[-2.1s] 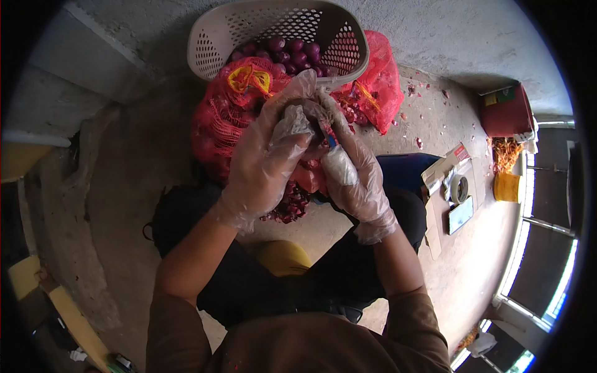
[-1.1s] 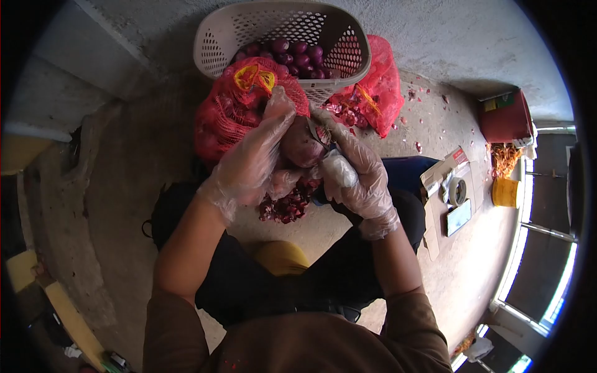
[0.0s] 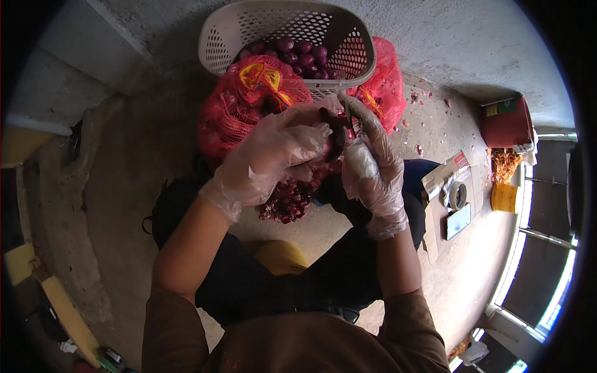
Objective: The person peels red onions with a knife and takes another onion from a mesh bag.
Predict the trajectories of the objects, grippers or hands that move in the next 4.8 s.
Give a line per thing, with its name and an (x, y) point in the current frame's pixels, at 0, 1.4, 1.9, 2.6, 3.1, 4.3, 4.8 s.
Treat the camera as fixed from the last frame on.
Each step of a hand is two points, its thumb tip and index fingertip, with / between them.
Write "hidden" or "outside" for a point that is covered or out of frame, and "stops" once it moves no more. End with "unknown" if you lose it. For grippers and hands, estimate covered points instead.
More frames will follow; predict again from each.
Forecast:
red onion: (324, 137) (310, 145) (308, 148) (305, 149) (308, 143) (323, 137) (309, 126)
small knife with blue handle: (353, 132) (334, 151) (332, 151) (329, 152) (326, 146) (347, 133) (373, 117)
left hand: (318, 141)/(328, 109) (310, 143)/(305, 99) (310, 143)/(309, 107) (301, 136)/(306, 111) (299, 130)/(305, 106) (311, 136)/(326, 108) (283, 121)/(311, 90)
right hand: (348, 146)/(346, 105) (334, 162)/(323, 112) (333, 158)/(323, 111) (328, 162)/(321, 124) (322, 161)/(322, 119) (340, 146)/(340, 111) (363, 127)/(359, 106)

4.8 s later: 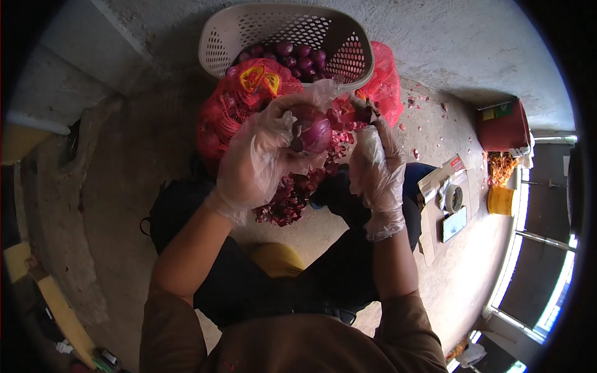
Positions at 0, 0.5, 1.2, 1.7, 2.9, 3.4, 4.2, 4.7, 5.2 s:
red onion: (309, 130) (301, 138) (305, 139) (309, 130) (311, 115) (302, 111) (310, 127) (306, 127) (314, 134)
small knife with blue handle: (370, 121) (342, 151) (353, 144) (340, 163) (341, 163) (345, 151) (325, 169) stops
left hand: (283, 124)/(311, 94) (319, 154)/(327, 112) (297, 125)/(312, 113) (298, 113)/(314, 97) (300, 117)/(298, 86) (281, 98)/(307, 93) (306, 115)/(311, 121) (290, 101)/(315, 103) (309, 115)/(326, 112)
right hand: (361, 131)/(357, 110) (332, 164)/(354, 115) (344, 164)/(356, 122) (338, 175)/(334, 122) (334, 176)/(346, 113) (339, 168)/(352, 120) (322, 185)/(332, 122) (321, 184)/(337, 123) (324, 185)/(340, 125)

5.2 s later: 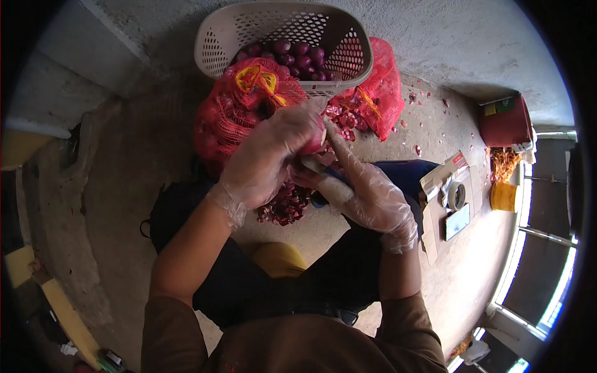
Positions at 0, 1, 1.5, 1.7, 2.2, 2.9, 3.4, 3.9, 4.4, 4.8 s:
small knife with blue handle: (324, 169) (338, 154) (341, 147) (349, 148) (337, 154) (339, 157) (337, 147) (367, 142) (337, 159) (340, 153)
left hand: (304, 115)/(322, 111) (304, 120)/(302, 96) (309, 132)/(310, 98) (308, 126)/(309, 97) (307, 130)/(310, 100) (306, 133)/(308, 101) (309, 134)/(309, 105) (300, 130)/(301, 88) (279, 108)/(315, 99) (287, 111)/(317, 98)
right hand: (321, 185)/(337, 124) (336, 174)/(340, 117) (336, 163)/(334, 117) (339, 165)/(340, 113) (333, 169)/(335, 115) (333, 168)/(336, 114) (337, 165)/(332, 121) (362, 157)/(366, 100) (330, 175)/(337, 106) (332, 169)/(335, 111)

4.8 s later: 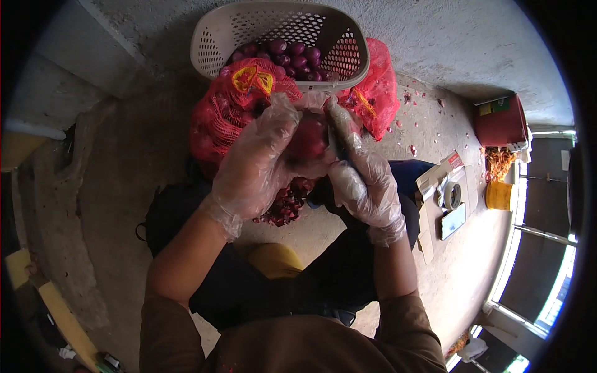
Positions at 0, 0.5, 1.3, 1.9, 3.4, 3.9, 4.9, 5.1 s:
small knife with blue handle: (339, 155) (343, 161) (337, 160) (338, 151) (362, 134) (338, 161) stops
left hand: (287, 112)/(317, 99) (279, 109)/(316, 103) (283, 109)/(317, 117) (283, 112)/(319, 117) (300, 132)/(319, 112) (290, 124)/(309, 106) (297, 128)/(303, 119) (292, 129)/(304, 112)
right hand: (331, 171)/(334, 112) (333, 170)/(346, 103) (322, 178)/(326, 118) (327, 169)/(328, 113) (353, 154)/(356, 103) (329, 179)/(337, 109) (333, 175)/(336, 113) (330, 181)/(330, 118)

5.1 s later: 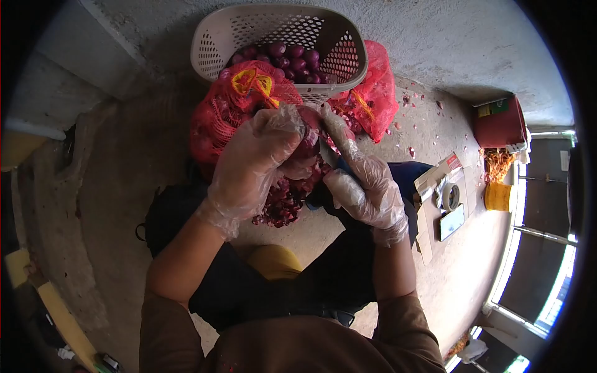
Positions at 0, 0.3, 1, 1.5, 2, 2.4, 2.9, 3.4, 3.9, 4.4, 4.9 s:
red onion: (302, 136) (303, 136) (303, 141) (307, 140) (302, 141) (298, 142) (303, 149) (302, 145) (303, 148) (306, 146) (311, 147)
small knife with blue handle: (336, 161) (335, 155) (334, 161) (352, 151) (334, 165) (330, 156) (365, 128) (333, 163) (326, 156) (330, 153) (348, 163)
left hand: (290, 131)/(302, 115) (292, 131)/(296, 122) (301, 133)/(300, 127) (294, 135)/(294, 125) (304, 142)/(295, 122) (298, 134)/(288, 122) (299, 143)/(290, 124) (307, 147)/(293, 124) (297, 144)/(294, 125) (290, 147)/(303, 116) (289, 149)/(310, 118)
right hand: (328, 181)/(327, 120) (328, 170)/(330, 120) (325, 178)/(324, 127) (340, 170)/(341, 116) (328, 179)/(324, 122) (325, 167)/(326, 116) (352, 144)/(364, 96) (326, 178)/(327, 116) (323, 169)/(320, 118) (330, 165)/(322, 119) (338, 175)/(341, 105)

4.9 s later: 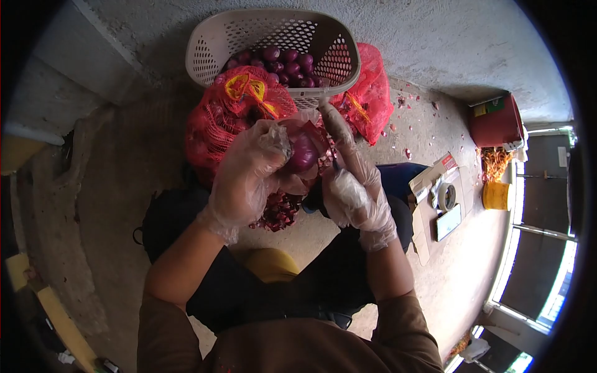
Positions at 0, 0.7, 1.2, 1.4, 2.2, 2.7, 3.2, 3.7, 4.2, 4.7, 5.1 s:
red onion: (299, 150) (293, 146) (307, 166) (297, 148) (293, 150) stops
small knife with blue handle: (336, 164) (323, 158) (369, 125) (361, 131) (327, 168) (323, 166) (327, 162) (341, 165) (324, 168) (327, 159) (322, 163)
left hand: (277, 152)/(298, 121) (295, 152)/(293, 112) (289, 156)/(316, 122) (268, 137)/(302, 107) (287, 145)/(297, 113) (290, 143)/(298, 108) (283, 141)/(302, 116) (278, 135)/(299, 114) (280, 134)/(301, 119) (277, 138)/(297, 113) (289, 138)/(295, 113)
right hand: (326, 176)/(328, 108) (318, 170)/(321, 113) (367, 132)/(364, 91) (354, 144)/(358, 95) (321, 187)/(325, 119) (319, 185)/(316, 136) (319, 174)/(316, 125) (332, 188)/(322, 135) (317, 185)/(314, 133) (320, 173)/(314, 121) (314, 178)/(318, 113)

